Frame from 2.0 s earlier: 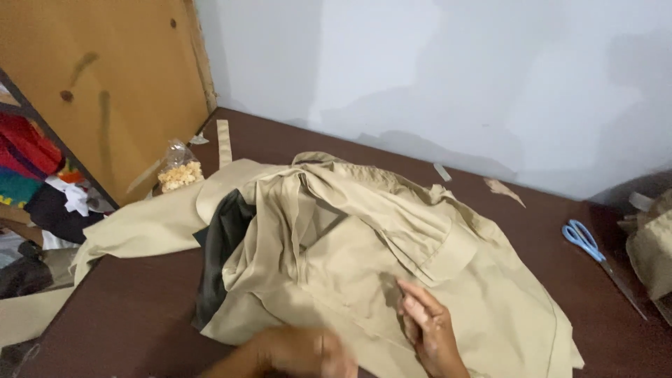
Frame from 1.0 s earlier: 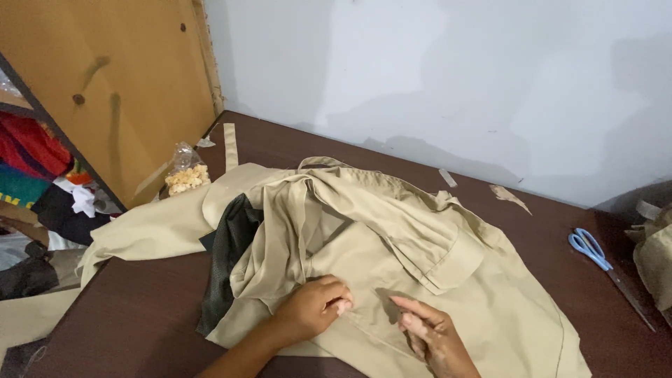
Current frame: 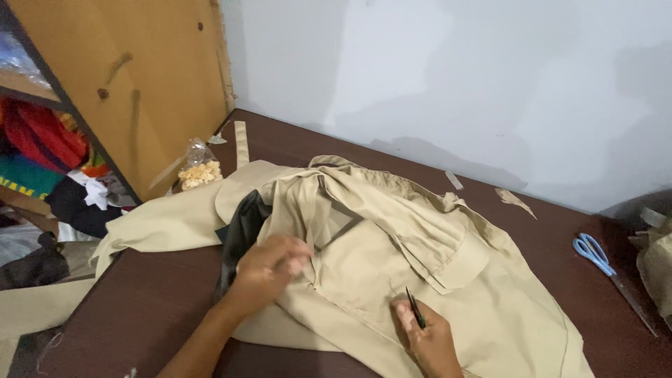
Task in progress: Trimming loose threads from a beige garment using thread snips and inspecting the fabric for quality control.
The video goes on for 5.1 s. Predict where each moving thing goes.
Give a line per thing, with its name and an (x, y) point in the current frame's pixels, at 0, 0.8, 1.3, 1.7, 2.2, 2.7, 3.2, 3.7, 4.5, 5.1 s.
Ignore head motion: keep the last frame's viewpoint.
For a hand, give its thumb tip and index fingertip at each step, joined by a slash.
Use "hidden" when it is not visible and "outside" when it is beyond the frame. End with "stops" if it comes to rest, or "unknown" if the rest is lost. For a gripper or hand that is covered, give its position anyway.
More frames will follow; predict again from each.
beige long-sleeved shirt: (373, 265) (391, 262) (388, 249) (391, 252) (395, 256) stops
small black thread snips: (416, 310) (436, 299) (383, 311) (392, 307) (383, 298) (381, 301) (380, 300) (378, 299) (373, 298) (368, 295)
left hand: (299, 260)/(310, 257) (357, 283)/(357, 281) (354, 274)/(355, 274) (352, 272)/(360, 266) (351, 272)/(357, 268) (350, 272)/(356, 270) (349, 271)/(356, 270) (349, 272)/(356, 270) (352, 273)/(353, 263) (349, 270)/(356, 261)
right hand: (396, 310)/(392, 308) (416, 295)/(415, 292) (368, 299)/(366, 288) (376, 296)/(369, 299) (375, 300)/(384, 292) (375, 303)/(378, 299) (374, 302)/(377, 302) (372, 300)/(374, 299) (368, 299)/(371, 296) (365, 295)/(371, 293)

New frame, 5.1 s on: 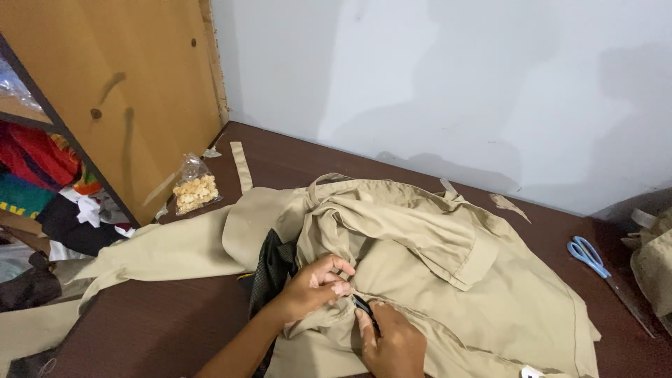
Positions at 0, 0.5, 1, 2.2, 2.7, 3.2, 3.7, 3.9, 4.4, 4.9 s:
small black thread snips: (365, 310) (369, 317) (387, 325) hidden (441, 306) (448, 309) (441, 313) (422, 312) (404, 320) (462, 320)
left hand: (346, 285)/(352, 276) (346, 286)/(356, 274) (344, 282)/(353, 271) (344, 278)/(352, 270) (402, 325)/(412, 324) (379, 314)/(385, 313) (381, 310)/(386, 305) (385, 310)/(385, 307) (390, 309)/(387, 306) outside
right hand: (362, 311)/(369, 307) (355, 316)/(361, 301) (360, 328)/(370, 337) (387, 329)/(381, 346) (420, 302)/(415, 314) (428, 305)/(418, 313) (445, 300)/(424, 324) (420, 323)/(414, 300) (409, 327)/(400, 311) (443, 319)/(434, 302)

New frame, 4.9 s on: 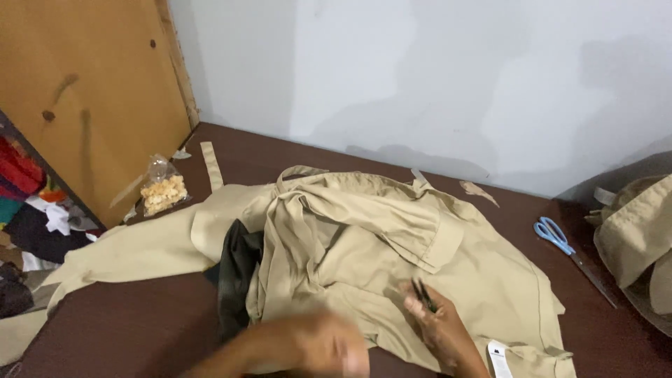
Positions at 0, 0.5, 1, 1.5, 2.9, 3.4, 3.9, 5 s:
beige long-sleeved shirt: (368, 262) (370, 261) (368, 263) (369, 267) (376, 207) (359, 252) (351, 255) (348, 256)
small black thread snips: (425, 298) (427, 294) (448, 296) (517, 366) (655, 319) (535, 357) outside outside
left hand: (341, 363)/(341, 358) (316, 259)/(319, 265) (319, 365)/(327, 363) (307, 301)/(319, 287) (289, 169)/(282, 173) (279, 305)/(271, 294) outside/(384, 345) (409, 358)/(412, 347)
right hand: (406, 298)/(401, 284) (408, 294)/(400, 300) (432, 298)/(421, 300) (525, 366)/(525, 351) (610, 322)/(624, 314) unknown

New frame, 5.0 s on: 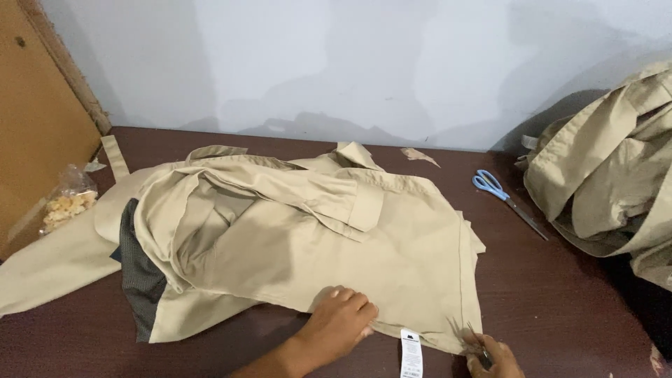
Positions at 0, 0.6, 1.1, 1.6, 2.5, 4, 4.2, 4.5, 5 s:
beige long-sleeved shirt: (299, 242) (298, 239) (301, 239) (301, 238) (301, 242) (294, 241) (290, 237) (292, 223) (367, 198)
small black thread snips: (479, 350) (482, 331) (375, 307) (495, 345) (470, 358) hidden (396, 325) (374, 269) hidden
left hand: (367, 327)/(368, 316) (345, 338)/(360, 328) (343, 340)/(358, 332) (342, 338)/(358, 330) (344, 341)/(359, 330) (134, 294)/(139, 261) (47, 305)/(63, 313) (179, 294)/(175, 236) (260, 236)/(291, 209)
right hand: (474, 363)/(468, 334) (465, 329)/(457, 312) (377, 314)/(378, 308) (471, 340)/(460, 332) (444, 337)/(426, 350) unknown

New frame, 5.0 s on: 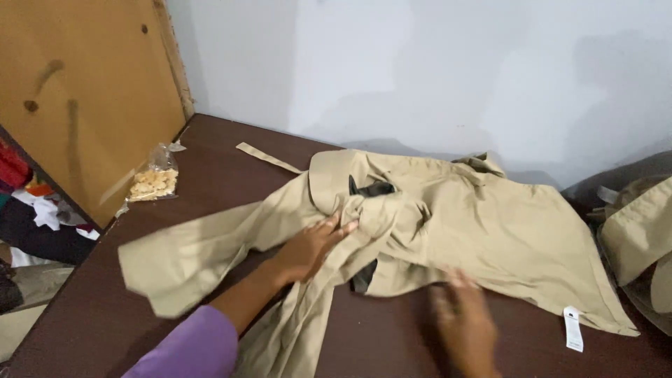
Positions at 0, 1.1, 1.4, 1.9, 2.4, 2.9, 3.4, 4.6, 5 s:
beige long-sleeved shirt: (430, 226) (376, 209) (377, 212) (385, 218) (388, 218) (392, 212) (399, 219) (400, 207) (404, 206)
small black thread snips: hidden (302, 343) (296, 353) (353, 355) (349, 376) (373, 341) (406, 354) hidden (372, 315)
left hand: (320, 244)/(355, 223) outside/(242, 354) (229, 358)/(234, 336) outside/(280, 373) (260, 373)/(272, 372) (206, 359)/(196, 331) (337, 327)/(348, 327) (322, 288)/(324, 289) (319, 312)/(329, 302)
right hand: (439, 297)/(447, 270) (288, 345)/(281, 326) (281, 349)/(275, 348) (318, 358)/(311, 362) (324, 366)/(319, 359) (347, 332)/(347, 332) (379, 340)/(373, 331) (326, 354)/(335, 363) (352, 313)/(351, 308)

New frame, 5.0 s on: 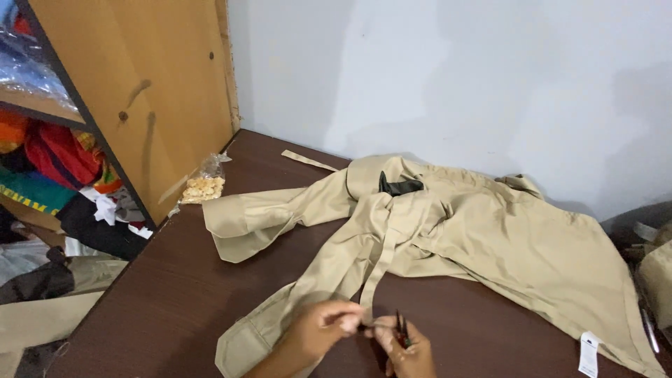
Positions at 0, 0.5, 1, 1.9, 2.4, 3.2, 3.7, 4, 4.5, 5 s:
small black thread snips: (402, 332) (407, 341) (391, 355) outside (384, 349) (417, 306) (428, 327) (412, 332) (402, 308) (401, 314)
left hand: (353, 322)/(363, 314) (226, 361)/(221, 365) (243, 340)/(222, 304) (285, 309)/(301, 301) (285, 311)/(301, 303) (364, 280)/(374, 284) (391, 304)/(397, 312) (382, 297)/(385, 309) (368, 284)/(374, 282) (372, 289)/(376, 292)

